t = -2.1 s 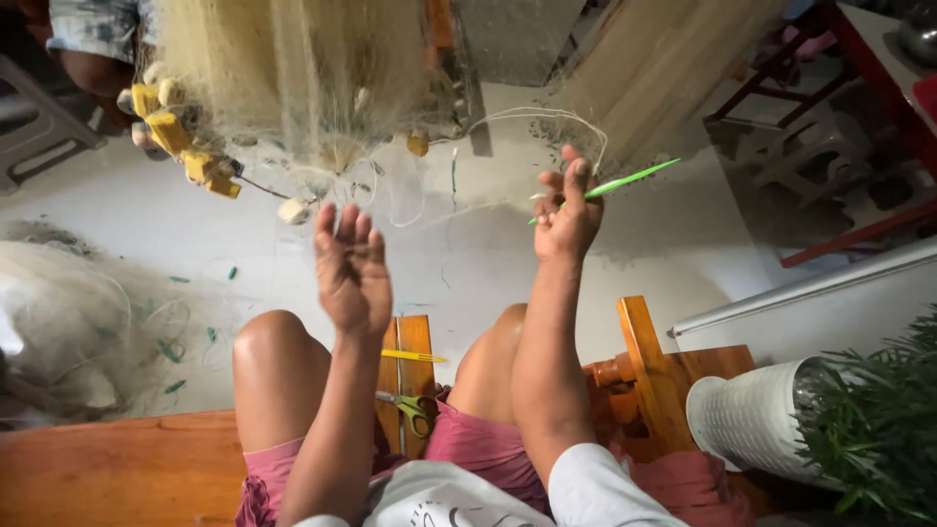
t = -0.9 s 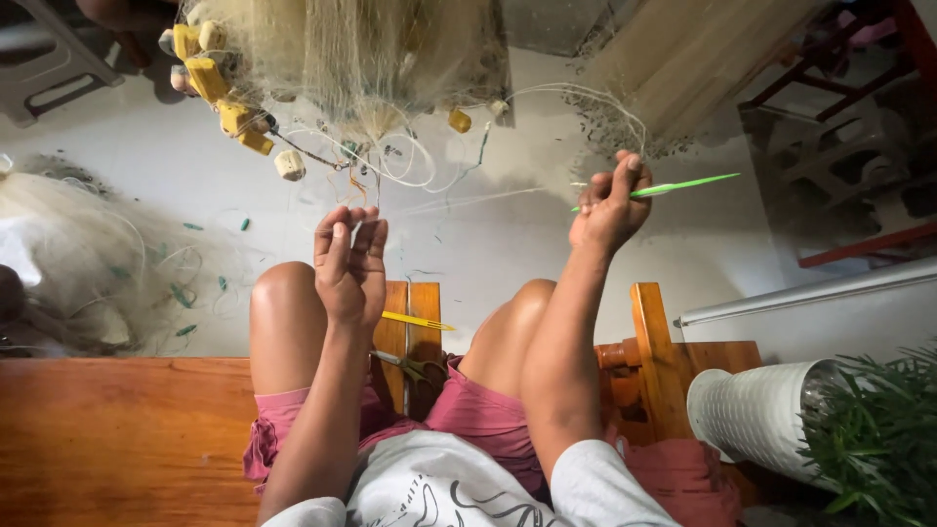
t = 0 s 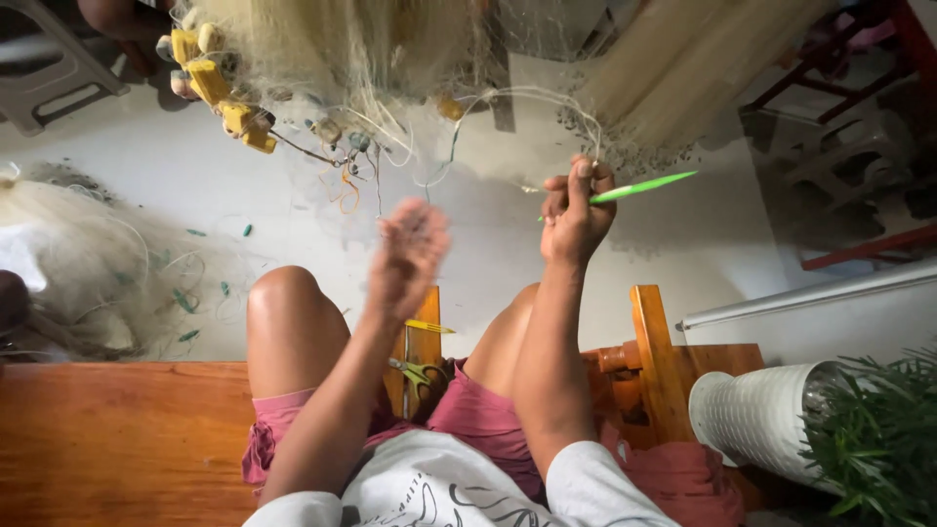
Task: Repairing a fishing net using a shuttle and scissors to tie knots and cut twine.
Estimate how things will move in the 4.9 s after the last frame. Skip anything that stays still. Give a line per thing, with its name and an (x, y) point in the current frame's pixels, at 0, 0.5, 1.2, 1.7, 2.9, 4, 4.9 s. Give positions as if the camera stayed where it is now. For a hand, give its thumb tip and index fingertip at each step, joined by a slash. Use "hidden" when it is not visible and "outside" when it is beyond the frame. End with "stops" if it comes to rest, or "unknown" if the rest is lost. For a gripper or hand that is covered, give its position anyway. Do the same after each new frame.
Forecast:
green netting shuttle: (616, 193) (617, 191) (416, 354) (416, 362) (469, 243) (498, 225) (467, 170)
green-handled scissors: (410, 372) (410, 372) (416, 365) (409, 369) (428, 231) (458, 218) (430, 170)
fishing net with floats and twine: (344, 81) (354, 72) (346, 99) (336, 107) (320, 123) (328, 113) (319, 117)
left hand: (383, 224)/(416, 197) (385, 117)/(388, 93) (341, 209)/(349, 190) (373, 216)/(370, 211) (391, 211)/(376, 231) (391, 198)/(340, 204) (370, 195)/(325, 205)
right hand: (584, 163)/(579, 161) (584, 162)/(572, 166) (435, 366)/(426, 353) (425, 376)/(425, 353) (458, 248)/(464, 206) (470, 239)/(490, 191) (494, 182)/(477, 124)

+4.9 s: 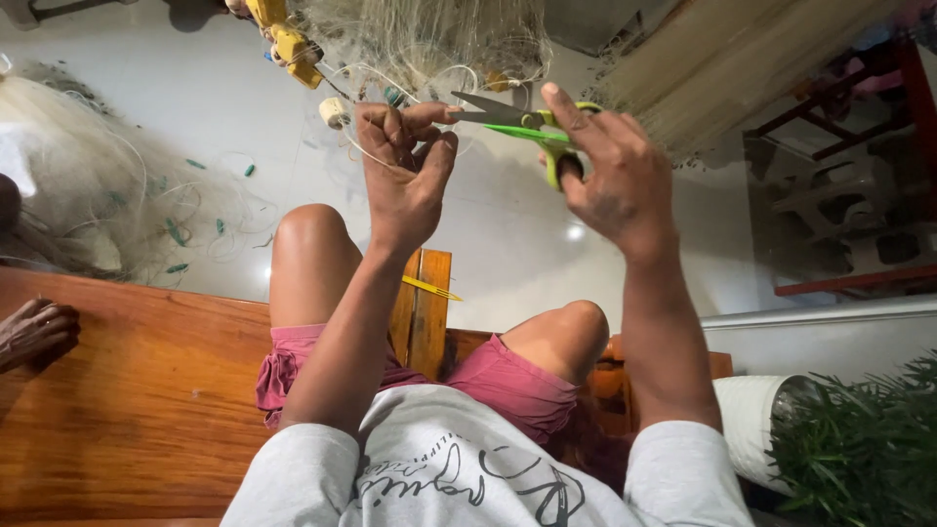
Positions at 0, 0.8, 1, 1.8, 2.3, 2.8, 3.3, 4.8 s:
green netting shuttle: (533, 135) (544, 137) (545, 139) (547, 120) (550, 115) (590, 124) (655, 185) (668, 211)
green-handled scissors: (531, 120) (543, 121) (544, 120) (542, 106) (547, 100) (587, 135) (617, 182) (638, 206)
fishing net with floats and twine: (410, 47) (412, 57) (413, 57) (399, 41) (395, 39) (392, 44) (424, 42) (441, 42)
left hand: (441, 142)/(398, 143) (450, 149)/(398, 144) (451, 149)/(397, 148) (437, 123)/(385, 141) (447, 121)/(397, 136) (444, 136)/(421, 144) (472, 141)/(489, 152) (480, 122)/(490, 113)
right hand: (554, 152)/(559, 87) (577, 144)/(557, 88) (590, 142)/(560, 87) (565, 132)/(564, 74) (569, 125)/(569, 65) (563, 141)/(593, 103) (598, 159)/(620, 156) (620, 186)/(635, 187)

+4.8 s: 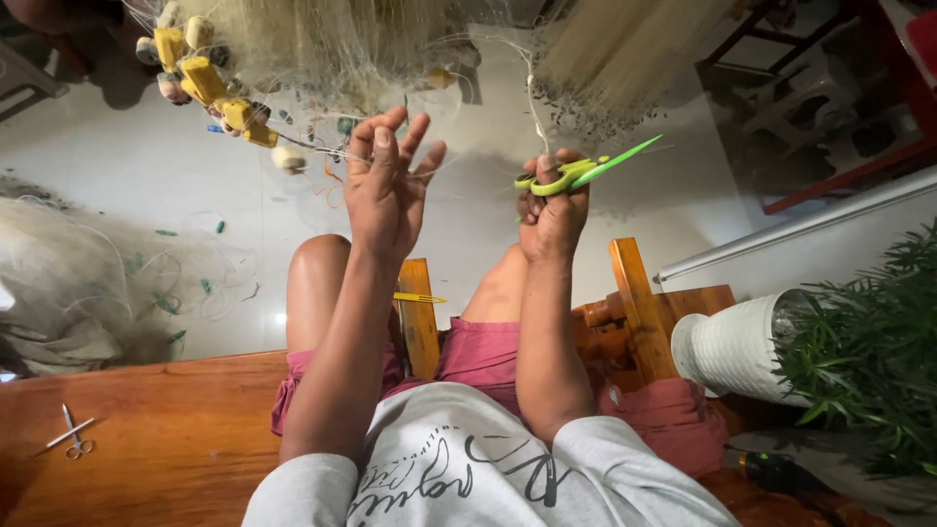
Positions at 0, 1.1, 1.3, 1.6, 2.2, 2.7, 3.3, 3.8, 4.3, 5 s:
green netting shuttle: (597, 170) (508, 164) (511, 158) (479, 222) (444, 244) (444, 247) (438, 239) (431, 240) (435, 243) (446, 245)
green-handled scissors: (568, 173) (479, 174) (493, 164) (486, 204) (430, 230) (430, 234) (422, 224) (414, 225) (420, 233) (429, 237)
fishing net with floats and twine: (322, 66) (301, 84) (322, 93) (319, 100) (319, 108) (308, 112) (309, 104) (301, 105) (295, 87) (303, 83)
left hand: (380, 133)/(388, 122) (352, 208)/(341, 207) (379, 221)/(361, 217) (364, 219)/(347, 221) (364, 227)/(347, 236) (363, 230)/(345, 239) (366, 221)/(348, 234) (357, 225)/(340, 239) (360, 225)/(342, 236) (364, 229)/(348, 238)
right hand: (545, 158)/(561, 155) (447, 168)/(469, 156) (448, 165)/(473, 151) (443, 231)/(478, 196) (426, 248)/(437, 209) (426, 249)/(435, 212) (422, 245)/(429, 205) (415, 249)/(418, 207) (415, 252)/(416, 215) (417, 256)/(430, 222)

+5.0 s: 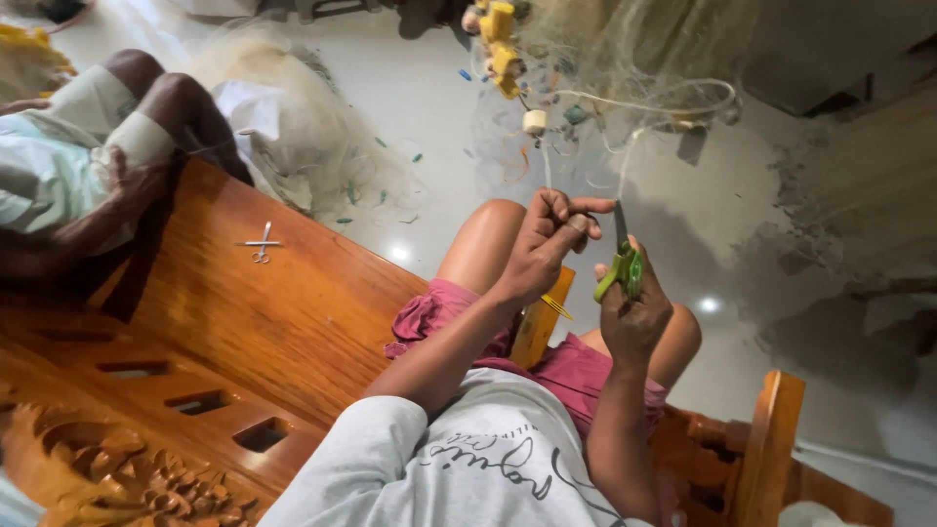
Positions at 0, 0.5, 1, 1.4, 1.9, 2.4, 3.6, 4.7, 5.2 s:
green netting shuttle: (634, 272) (624, 285) (624, 283) (625, 283) (667, 272) (731, 220) (740, 255) (742, 254) (566, 295)
green-handled scissors: (622, 256) (621, 262) (626, 258) (626, 257) (664, 248) (705, 208) (725, 239) (728, 242) (567, 307)
fishing net with floats and twine: (615, 73) (619, 100) (603, 98) (598, 101) (600, 101) (606, 97) (612, 103) (607, 112) (596, 117)
left hand: (580, 218)/(562, 218) (578, 226)/(556, 224) (573, 224)/(551, 226) (577, 229)/(555, 234) (565, 219)/(547, 219) (540, 204)/(535, 199) (599, 209)/(594, 187) (579, 227)/(583, 224) (563, 226)/(552, 220)
right hand: (600, 267)/(632, 244) (597, 277)/(633, 246) (602, 273)/(635, 242) (605, 272)/(638, 242) (614, 256)/(653, 231) (649, 197)/(679, 187) (661, 226)/(696, 223) (672, 231)/(706, 226) (564, 324)/(572, 301)

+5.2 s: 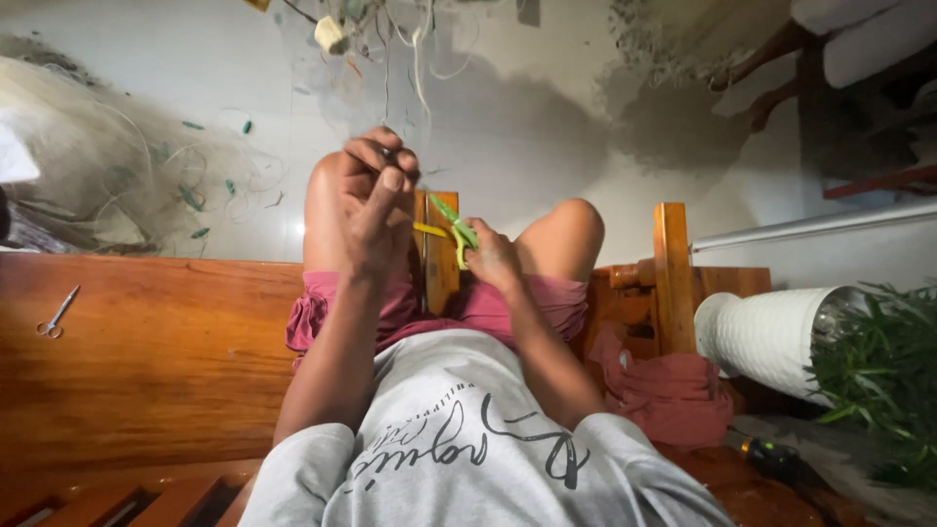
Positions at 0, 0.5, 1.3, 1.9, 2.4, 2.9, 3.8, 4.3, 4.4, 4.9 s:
green netting shuttle: (455, 221) (421, 252) (535, 171) (718, 113) (627, 125) (652, 130) (601, 134) (617, 132) (613, 131) (626, 106)
green-handled scissors: (460, 234) (427, 257) (437, 270) stops
fishing net with floats and twine: (369, 22) (366, 30) outside outside outside outside outside outside outside (384, 3)
left hand: (394, 171)/(381, 167) (356, 147)/(342, 135) (511, 214)/(478, 177) (484, 170)/(451, 177) (519, 194)/(474, 160) (514, 164)/(467, 158) (544, 158)/(494, 150) (465, 150)/(417, 151) (462, 152)/(415, 151) (437, 163)/(396, 164)
right hand: (464, 251)/(464, 225) (449, 272)/(434, 245) (518, 188)/(520, 176) (708, 136)/(705, 102) (616, 144)/(614, 113) (644, 146)/(644, 111) (592, 154)/(584, 130) (612, 149)/(599, 136) (610, 145)/(600, 133) (605, 124)/(598, 101)

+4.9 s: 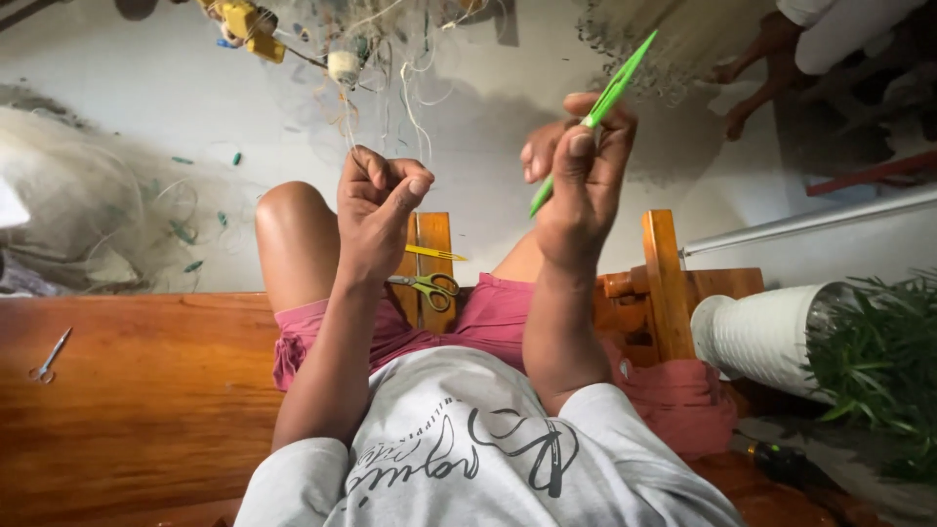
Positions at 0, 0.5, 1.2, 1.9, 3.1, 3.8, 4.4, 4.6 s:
green netting shuttle: (594, 117) (453, 195) (484, 205) (481, 210) (407, 214) (392, 296) (451, 203) (453, 206)
fishing net with floats and twine: (359, 32) (346, 46) (345, 63) (334, 69) (345, 65) (351, 60) (351, 49) (348, 49)
left hand: (419, 182)/(379, 185) (421, 195)/(379, 201) (409, 209)/(395, 206) (409, 211)/(389, 210) (419, 224)/(395, 221) (414, 201)/(392, 203) (408, 195)/(383, 197) (404, 195)/(382, 201)
right hand: (576, 135)/(568, 114) (425, 205)/(415, 184) (432, 202)/(428, 193) (427, 205)/(427, 201) (430, 216)/(413, 172) (420, 323)/(404, 305) (465, 205)/(457, 192) (466, 210)/(457, 198)

